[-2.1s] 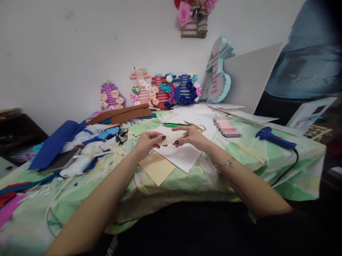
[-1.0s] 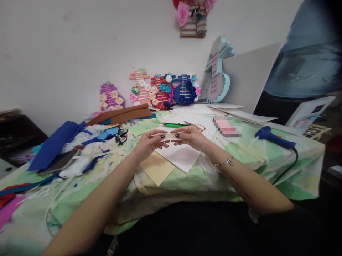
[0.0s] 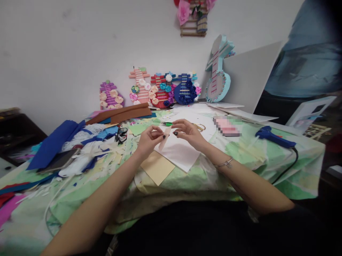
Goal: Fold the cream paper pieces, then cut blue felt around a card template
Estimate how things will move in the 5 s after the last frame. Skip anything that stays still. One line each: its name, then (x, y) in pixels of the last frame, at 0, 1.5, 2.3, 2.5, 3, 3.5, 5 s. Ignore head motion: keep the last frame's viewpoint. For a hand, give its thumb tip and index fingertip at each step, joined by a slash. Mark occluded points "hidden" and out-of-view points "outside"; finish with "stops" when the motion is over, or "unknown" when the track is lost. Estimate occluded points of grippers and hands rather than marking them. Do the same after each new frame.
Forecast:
left hand: (167, 137)/(161, 131) (170, 141)/(170, 132) (167, 137)/(164, 137) (166, 136)/(164, 135) (169, 139)/(169, 136) (171, 140)/(170, 137) (168, 138)/(165, 133)
right hand: (175, 134)/(173, 126) (174, 136)/(175, 134) (176, 133)/(178, 132) (177, 133)/(178, 132) (174, 136)/(173, 136) (174, 138)/(173, 139) (177, 135)/(177, 137)

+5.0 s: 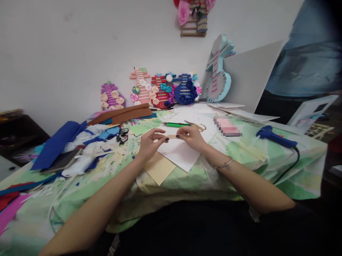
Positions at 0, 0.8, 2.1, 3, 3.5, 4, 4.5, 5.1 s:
cream paper piece: (171, 137) (171, 136) (172, 140) (172, 136) (171, 141) (173, 136) (171, 138) (186, 131)
left hand: (169, 138)/(165, 133) (168, 135)/(169, 138) (171, 140)/(172, 142) (168, 137)/(168, 139) (173, 142)/(173, 143) (170, 138)/(169, 140) (167, 137)/(168, 142) (152, 143)/(149, 139)
right hand: (177, 136)/(177, 137) (177, 135)/(177, 135) (174, 139)/(174, 139) (178, 134)/(177, 135) (173, 141)/(173, 143) (179, 135)/(179, 135) (177, 137)/(177, 138) (188, 129)/(188, 124)

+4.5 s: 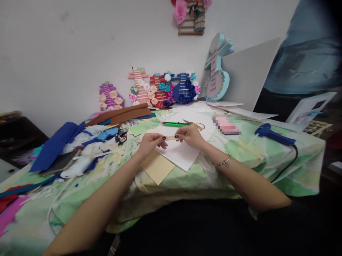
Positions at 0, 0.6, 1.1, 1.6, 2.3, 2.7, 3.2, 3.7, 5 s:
cream paper piece: (170, 138) (185, 130) hidden hidden hidden hidden hidden hidden hidden
cream paper piece: hidden (152, 135) (149, 136) (150, 138) (171, 150) stops
left hand: (166, 137)/(166, 142) (151, 143)/(148, 139) (144, 139)/(142, 136) (145, 135)/(144, 132) (171, 151)/(173, 151) (171, 152)/(173, 153) (168, 154)/(170, 154) (170, 150)/(171, 151) (170, 150)/(173, 150)
right hand: (176, 136)/(175, 138) (187, 128)/(187, 123) (182, 139)/(177, 138) (181, 139)/(177, 139) (178, 148)/(173, 149) (184, 147)/(177, 147) (182, 151)/(177, 151) (179, 147)/(172, 148) (177, 149)/(173, 146)

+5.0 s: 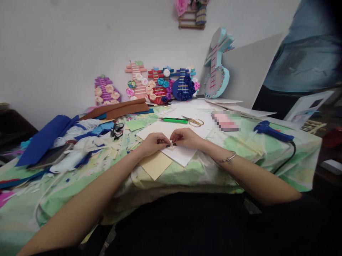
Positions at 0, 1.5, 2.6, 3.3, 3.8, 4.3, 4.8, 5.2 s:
right hand: (175, 144)/(171, 141) (181, 147)/(174, 153) (182, 146)/(170, 150) (184, 148)/(176, 154) (181, 158)/(173, 155) (178, 161)/(173, 156) stops

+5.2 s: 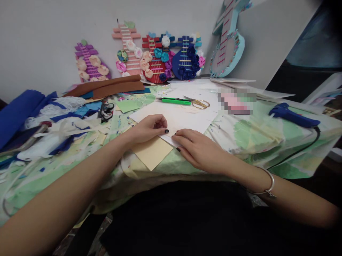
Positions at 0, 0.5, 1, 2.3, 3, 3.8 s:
right hand: (180, 149)/(173, 142) (183, 147)/(174, 131) (182, 148)/(172, 136) (181, 148)/(171, 140) (174, 147)/(170, 142) (188, 132)/(186, 130)

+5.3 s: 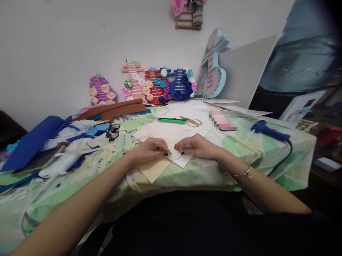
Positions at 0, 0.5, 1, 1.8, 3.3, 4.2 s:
left hand: (167, 152)/(172, 156) (170, 148)/(172, 148) (170, 148)/(171, 147) unknown
right hand: (183, 152)/(178, 153) (182, 145)/(176, 150) (182, 144)/(176, 146) (182, 153)/(177, 156) (180, 148)/(175, 146) (181, 148)/(174, 147)

